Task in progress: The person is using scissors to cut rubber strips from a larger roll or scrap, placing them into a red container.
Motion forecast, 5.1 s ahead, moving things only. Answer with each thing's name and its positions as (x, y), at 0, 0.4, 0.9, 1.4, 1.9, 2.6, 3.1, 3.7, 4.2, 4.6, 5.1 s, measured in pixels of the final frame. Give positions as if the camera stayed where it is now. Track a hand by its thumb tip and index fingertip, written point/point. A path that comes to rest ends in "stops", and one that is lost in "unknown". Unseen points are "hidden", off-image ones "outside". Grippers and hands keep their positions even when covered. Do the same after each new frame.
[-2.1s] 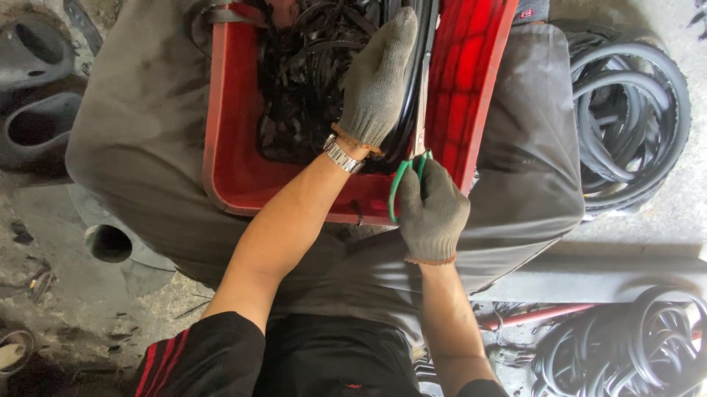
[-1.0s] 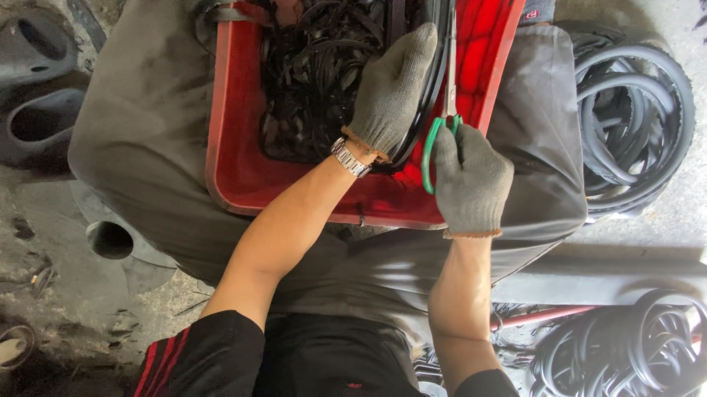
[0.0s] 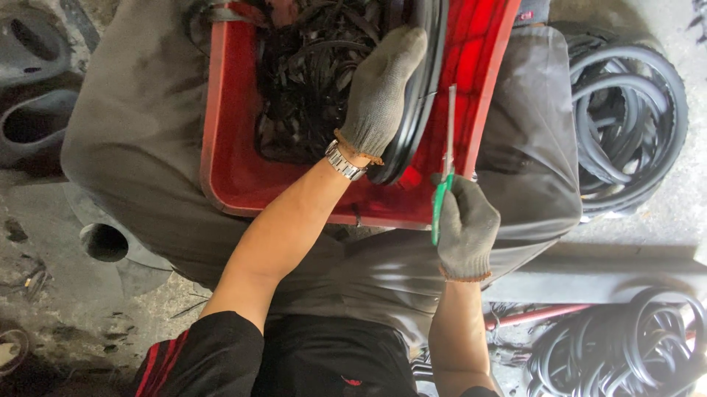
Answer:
green-handled scissors: (447, 168) (430, 180) (427, 164) (439, 135) (458, 112) (454, 179) (416, 166) (409, 151) (426, 124) (448, 105) (423, 167)
black rubber ring: (411, 83) (412, 84) (411, 83) (416, 83) (426, 85) (447, 73) (409, 70) (403, 61) (406, 63) (414, 66) (410, 78)
left hand: (414, 52)/(427, 33) (418, 45)/(433, 29) (419, 48)/(427, 30) (423, 44)/(432, 49) (432, 58)/(436, 55) (452, 60)/(464, 32) (412, 39)/(418, 25) (405, 39)/(403, 10) (413, 44)/outside (416, 43)/(417, 10) (410, 33)/(411, 74)
right hand: (447, 189)/(443, 178) (426, 200)/(435, 189) (418, 185)/(425, 177) (432, 159)/(438, 156) (454, 135)/(457, 132) (447, 196)/(438, 183) (408, 186)/(420, 176) (394, 171)/(406, 168) (415, 145)/(422, 151) (442, 127)/(445, 124) (421, 182)/(418, 174)

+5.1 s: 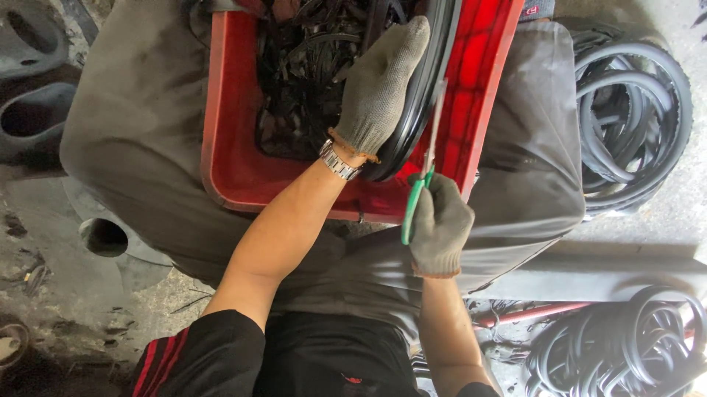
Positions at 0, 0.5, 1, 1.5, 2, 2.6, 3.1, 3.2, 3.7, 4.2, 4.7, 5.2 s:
green-handled scissors: (426, 168) (414, 164) (421, 151) (424, 140) (436, 121) (484, 90) (461, 107) (457, 121) (489, 131) (538, 144) (521, 90) (508, 97)
black rubber ring: (414, 77) (406, 78) (405, 78) (405, 78) (407, 79) (427, 79) (415, 74) (415, 73) (584, 241) (528, 260) (511, 197) hidden
left hand: (416, 31)/(415, 73) (410, 38)/(408, 71) (411, 36)/(409, 65) (409, 36)/(407, 65) (415, 37)/(415, 62) (450, 67)/(440, 102) (440, 54)/(422, 70) (455, 50)/(429, 63) (647, 329)/(617, 296) (646, 304)/(624, 255) (545, 231)/(528, 182) unknown
right hand: (424, 183)/(421, 175) (404, 185)/(413, 178) (412, 172)/(418, 170) (417, 160)/(422, 165) (430, 145)/(435, 147) (484, 102)/(467, 113) (452, 132)/(456, 131) (436, 136)/(452, 140) (452, 175)/(421, 190) (489, 174)/(461, 176) (465, 167)/(439, 165) (415, 119)/(385, 110)

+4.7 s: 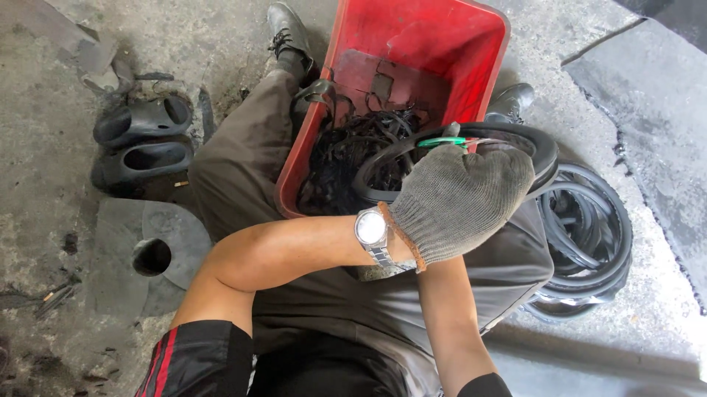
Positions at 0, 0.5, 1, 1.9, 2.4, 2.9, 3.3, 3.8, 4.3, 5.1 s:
green-handled scissors: (462, 142) (456, 145) (450, 147) (513, 185) (467, 198) (485, 198) (519, 222) (489, 210) (453, 234) (430, 235)
black rubber ring: (455, 165) (506, 150) (511, 109) (395, 144) (350, 159) (370, 126) (402, 73) (414, 112) (427, 134) (419, 125)
left hand: (475, 183)/(463, 159) (541, 170)/(517, 122) (455, 172)/(443, 116) (361, 142)/(362, 138) unknown
right hand: (438, 191)/(422, 188) (407, 151)/(391, 147) (442, 135)/(426, 127) (508, 181)/(501, 165) (468, 222)/(457, 210) (485, 199)/(466, 194) (490, 203)/(485, 199) (479, 207)/(477, 219) (444, 243)/(453, 240) (420, 253)/(431, 247)

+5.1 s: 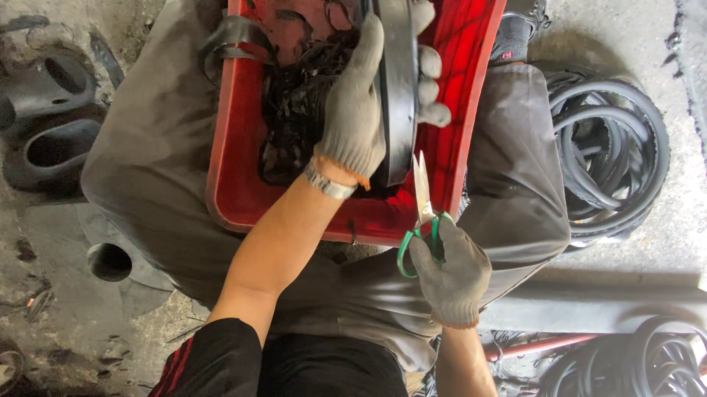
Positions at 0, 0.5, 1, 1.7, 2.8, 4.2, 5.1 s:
green-handled scissors: (425, 212) (418, 192) (429, 190) (409, 185) (412, 193) (406, 198) (405, 190)
black rubber ring: (395, 83) (394, 88) (385, 90) (373, 68) (384, 86) (371, 82) (379, 95)
left hand: (366, 28)/(426, 12) (366, 24)/(417, 15) (362, 13)/(396, 21) (359, 40)/(399, 24) (367, 47)/(404, 36) (356, 54)/(395, 37) (357, 50)/(395, 59)
right hand: (414, 239)/(428, 227) (406, 212)/(428, 208) (418, 210)/(435, 203) (409, 202)/(431, 189) (402, 216)/(416, 208) (395, 214)/(417, 203) (393, 209)/(416, 202)

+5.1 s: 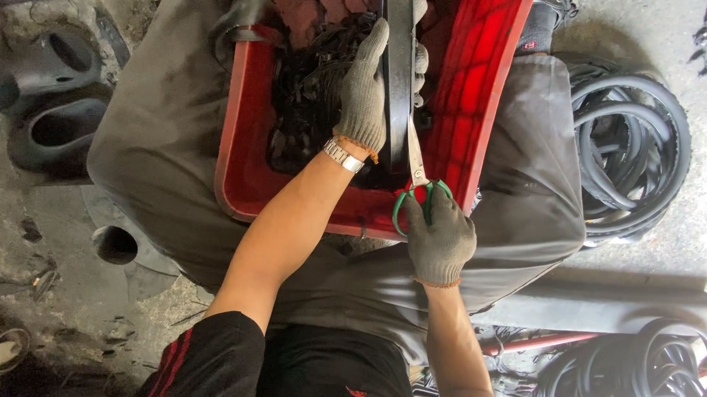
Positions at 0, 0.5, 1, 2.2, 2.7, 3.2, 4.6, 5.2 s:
green-handled scissors: (419, 176) (417, 170) (417, 170) (410, 160) (413, 155) (417, 151) (438, 129) (448, 116)
black rubber ring: (399, 75) (399, 77) (401, 77) (391, 77) (397, 76) (404, 76) (411, 79) (416, 82)
left hand: (380, 25)/(418, 37) (381, 22)/(418, 44) (386, 28)/(418, 54) (370, 16)/(408, 44) (377, 24)/(416, 49) (387, 38)/(419, 43) (409, 60)/(424, 45) (416, 67)/(428, 54)
right hand: (406, 195)/(428, 189) (402, 190)/(424, 190) (403, 188)/(422, 188) (392, 177)/(415, 180) (396, 173)/(416, 171) (398, 172)/(421, 173) (422, 150)/(443, 146) (437, 140)/(455, 133)

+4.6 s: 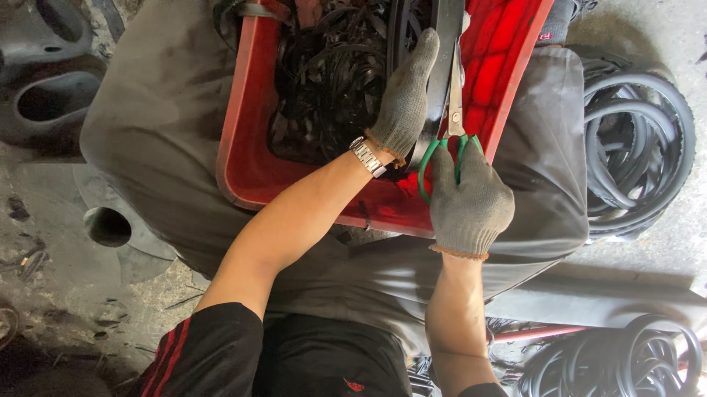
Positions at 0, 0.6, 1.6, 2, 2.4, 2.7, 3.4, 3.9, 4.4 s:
green-handled scissors: (455, 124) (466, 111) (444, 173) (442, 179) (428, 184) (431, 182) (437, 176) (442, 171) (447, 164)
black rubber ring: (425, 68) (430, 72) (428, 69) (433, 74) (417, 80) (423, 81) (427, 83) stops
left hand: (427, 48)/(440, 32) (432, 56)/(442, 42) outside/(461, 45) (425, 31)/(458, 53) (404, 10)/(448, 27) (410, 23)/(442, 35) (420, 44)/(436, 26) (426, 53)/(436, 27) (430, 45)/(449, 36)
right hand: (437, 145)/(458, 141) (454, 135)/(473, 128) (432, 197)/(454, 176) (428, 199)/(453, 183) (414, 203)/(435, 192) (413, 201)/(432, 196) (416, 196)/(437, 197) (423, 191)/(442, 188) (428, 182)/(448, 180)

